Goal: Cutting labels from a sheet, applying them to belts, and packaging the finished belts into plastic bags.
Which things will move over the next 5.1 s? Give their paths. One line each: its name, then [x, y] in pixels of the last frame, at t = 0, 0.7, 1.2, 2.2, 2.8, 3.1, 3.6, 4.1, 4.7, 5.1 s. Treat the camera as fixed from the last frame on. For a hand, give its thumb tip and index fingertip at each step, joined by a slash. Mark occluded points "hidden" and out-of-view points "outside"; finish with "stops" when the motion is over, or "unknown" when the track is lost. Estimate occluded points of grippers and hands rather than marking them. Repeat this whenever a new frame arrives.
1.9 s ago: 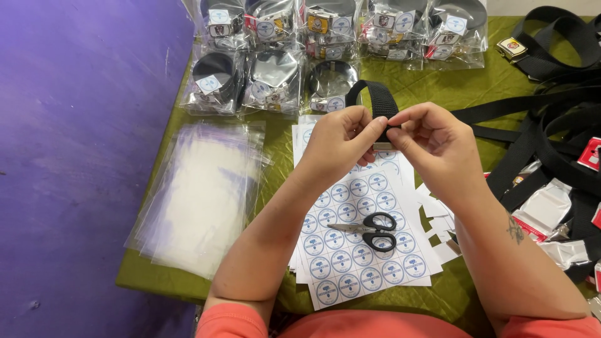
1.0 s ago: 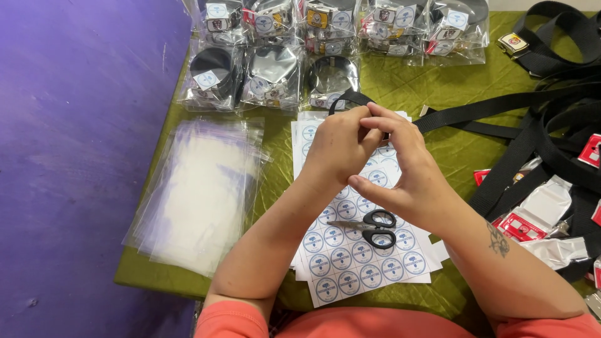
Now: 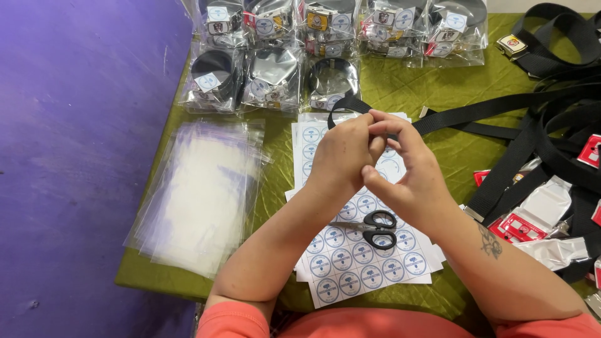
black webbing belt with wrapped buckle: [353, 103] [387, 105] [384, 106] [376, 101] [402, 101] [421, 99] [427, 98] [429, 100] [434, 97] [420, 102]
left hand: [374, 138]/[375, 139] [396, 125]/[378, 141] [383, 111]/[370, 129] [372, 106]/[373, 117] [391, 130]/[389, 125] [392, 156]/[386, 159] [392, 162]/[388, 156] [386, 157]/[382, 155] [364, 146]/[363, 148] [378, 115]/[390, 120]
right hand: [368, 171]/[369, 134] [397, 134]/[411, 102] [406, 124]/[401, 113] [389, 151]/[389, 143] [392, 135]/[390, 127] [420, 118]/[426, 122] [429, 115]/[426, 108] [434, 112]/[430, 103] [440, 109]/[437, 99] [417, 126]/[414, 119]

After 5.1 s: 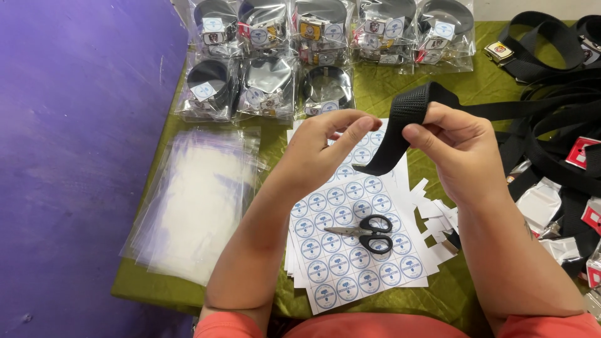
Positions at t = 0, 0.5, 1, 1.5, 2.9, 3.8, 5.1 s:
black webbing belt with wrapped buckle: [409, 108] [399, 111] [414, 124] [424, 117] [445, 97] [349, 164] [373, 181]
left hand: [369, 121]/[381, 125] [383, 132]/[387, 115] [381, 146]/[380, 136] [366, 162]/[364, 158] [348, 159]/[348, 155] [343, 110]/[355, 87] [376, 187]/[363, 188]
right hand: [407, 131]/[404, 124] [367, 172]/[366, 167] [365, 152]/[369, 147] [449, 97]/[431, 100] outside [353, 202]/[362, 206] [402, 131]/[395, 139]

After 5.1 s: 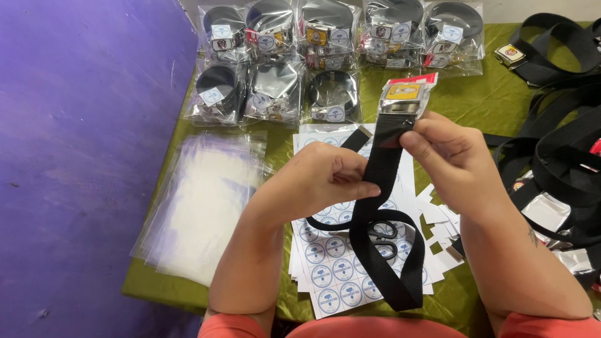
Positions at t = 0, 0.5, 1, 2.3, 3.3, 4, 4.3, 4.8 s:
black webbing belt with wrapped buckle: [376, 188] [363, 155] [344, 164] [353, 162] [353, 176] [360, 175] [363, 130] [354, 120]
left hand: [378, 193]/[365, 195] [365, 147]/[374, 139] [356, 147]/[358, 149] [322, 153]/[307, 176] [337, 157]/[330, 176] [348, 147]/[343, 154] [403, 180]/[392, 181] [378, 142]/[375, 159]
right hand: [405, 138]/[398, 146] [459, 94]/[441, 99] [401, 139]/[394, 142] [419, 132]/[403, 128] [397, 173]/[385, 161] [396, 152]/[392, 161] [418, 130]/[417, 141] [427, 140]/[419, 145]

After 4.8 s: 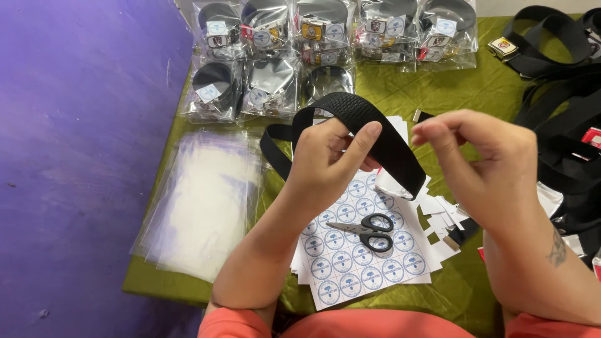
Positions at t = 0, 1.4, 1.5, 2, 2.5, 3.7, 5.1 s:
black webbing belt with wrapped buckle: [352, 111] [361, 111] [375, 118] [357, 105] [363, 111] [374, 114] [370, 125]
black-handled scissors: [366, 230] [462, 134] [460, 136] [451, 130] [421, 144] [452, 131] [416, 151]
left hand: [377, 131]/[374, 150] [393, 153]/[389, 144] [399, 159]/[390, 155] [372, 140]/[368, 130] [371, 136]/[379, 125] [384, 148]/[387, 138] [373, 135]/[367, 120]
right hand: [424, 129]/[417, 135] [417, 156]/[447, 132] [413, 159]/[440, 137] [424, 141]/[442, 123] [407, 172]/[446, 129] [420, 156]/[420, 140] [390, 175]/[393, 169]

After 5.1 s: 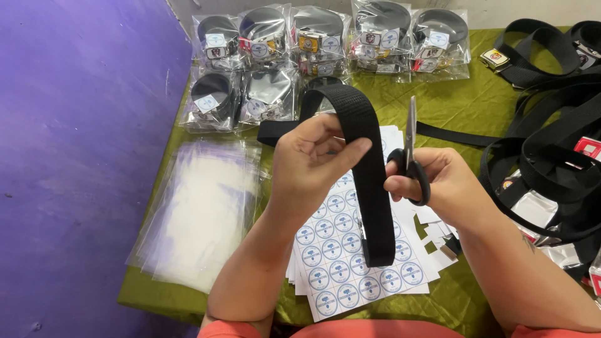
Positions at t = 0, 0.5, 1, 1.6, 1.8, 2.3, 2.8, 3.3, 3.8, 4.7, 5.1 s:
black webbing belt with wrapped buckle: [364, 136] [359, 150] [358, 141] [371, 132] [364, 147] [384, 140] [370, 135] [368, 138] [367, 140] [386, 160] [384, 159]
black-handled scissors: [410, 161] [397, 178] [410, 138] [421, 152] [413, 160] [445, 152] [439, 153] [420, 163] [421, 165] [442, 161] [435, 167]
left hand: [367, 147]/[361, 132] [352, 133]/[353, 96] [350, 128]/[345, 89] [372, 145]/[369, 112] [358, 133]/[354, 111] [394, 164]/[392, 140] [378, 151]/[369, 125] [373, 154]/[364, 135] [372, 153]/[363, 134] [372, 152]/[363, 134] [360, 138]/[362, 115]
right hand: [386, 185]/[389, 179] [380, 202]/[390, 202] [393, 160]/[390, 153] [390, 170]/[396, 164] [389, 177]/[392, 168] [406, 167]/[410, 159] [410, 173]/[425, 156] [401, 200]/[448, 164] [408, 186]/[447, 169] [411, 186]/[432, 169] [410, 186]/[421, 184]

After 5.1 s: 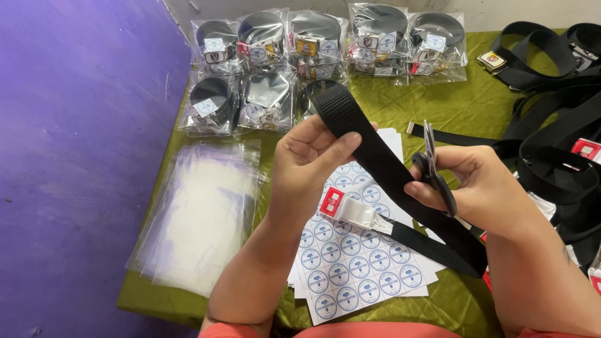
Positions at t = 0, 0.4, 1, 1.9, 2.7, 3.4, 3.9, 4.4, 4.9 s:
black webbing belt with wrapped buckle: [380, 161] [368, 157] [354, 151] [391, 141] [363, 139] [367, 143] [370, 145] [377, 146] [360, 143]
black-handled scissors: [432, 169] [429, 170] [426, 168] [452, 151] [431, 155] [413, 163] [444, 148] [429, 155] [413, 163]
left hand: [356, 141]/[358, 118] [308, 121]/[301, 92] [260, 110]/[250, 85] [396, 163]/[394, 139] [347, 136]/[339, 114] [347, 135]/[340, 113] [347, 135]/[341, 115] [366, 143]/[360, 110] [338, 131]/[331, 102]
right hand: [407, 188]/[418, 186] [408, 189]/[417, 186] [413, 182]/[428, 184] [412, 164]/[417, 152] [403, 185]/[428, 154] [396, 187]/[431, 173] [410, 164]/[432, 160] [403, 174]/[412, 170] [400, 181]/[403, 176]

